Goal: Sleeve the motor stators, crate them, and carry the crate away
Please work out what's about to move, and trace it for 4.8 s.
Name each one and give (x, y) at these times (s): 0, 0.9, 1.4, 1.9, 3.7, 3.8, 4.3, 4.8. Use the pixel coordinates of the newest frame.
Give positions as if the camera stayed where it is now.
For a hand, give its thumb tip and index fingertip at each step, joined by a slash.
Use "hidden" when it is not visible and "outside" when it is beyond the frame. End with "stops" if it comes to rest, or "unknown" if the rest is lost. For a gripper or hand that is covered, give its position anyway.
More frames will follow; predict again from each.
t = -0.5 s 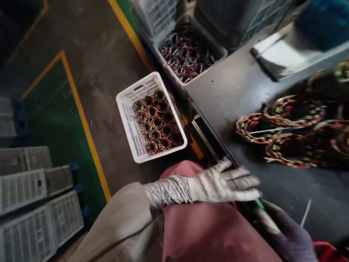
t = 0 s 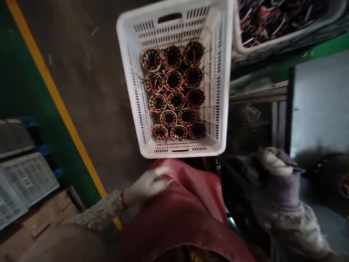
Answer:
left hand: (170, 177)/(173, 164) (150, 116)/(150, 110) (145, 113)/(148, 110) stops

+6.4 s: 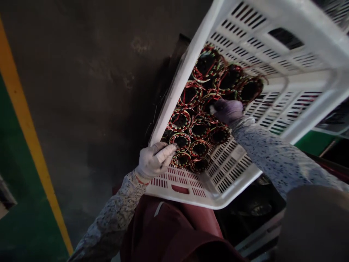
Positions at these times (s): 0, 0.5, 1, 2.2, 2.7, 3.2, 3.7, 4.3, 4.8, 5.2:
green and black marker pen: hidden hidden (291, 79) hidden hidden hidden outside outside outside outside
left hand: (172, 151)/(176, 146) (170, 153)/(176, 147) (170, 152)/(175, 148) (169, 152)/(175, 147) (171, 153)/(176, 147) (172, 153)/(178, 146) outside/(271, 251) outside outside outside

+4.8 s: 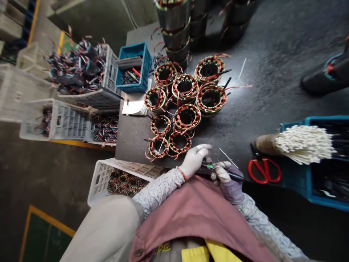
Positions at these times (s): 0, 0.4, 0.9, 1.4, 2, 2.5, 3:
green and black marker pen: (222, 172) (228, 182) (236, 171) (228, 162) (218, 171) (228, 137) hidden
left hand: (206, 148)/(210, 146) (210, 151)/(215, 144) (205, 140)/(210, 136) (214, 145)/(218, 145) (218, 158)/(224, 154) (188, 153)/(194, 147) (165, 93)/(177, 93)
right hand: (213, 163)/(214, 168) (208, 169)/(208, 167) (226, 162)/(214, 158) (226, 148)/(217, 147) (219, 169)/(216, 166) (229, 143)/(231, 142) (189, 115)/(201, 105)

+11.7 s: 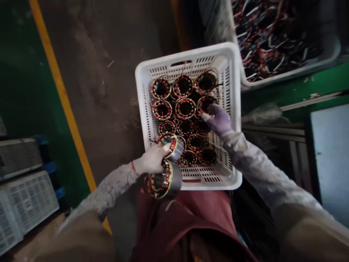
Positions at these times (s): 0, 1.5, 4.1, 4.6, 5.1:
pair of wound motor stators: (166, 164) hidden (175, 130) stops
pair of wound motor stators: hidden hidden hidden (210, 156) (205, 135)
pair of wound motor stators: hidden outside hidden hidden (168, 188)
left hand: (165, 166)/(174, 146) outside unknown

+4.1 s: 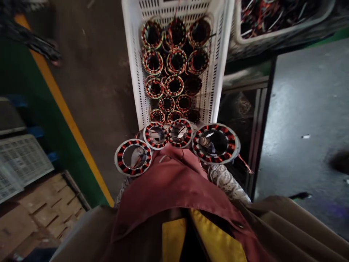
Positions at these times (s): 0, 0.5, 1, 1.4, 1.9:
pair of wound motor stators: hidden (193, 111) (192, 96) (188, 96) (221, 110)
pair of wound motor stators: hidden hidden (154, 133) (160, 114) (162, 112)

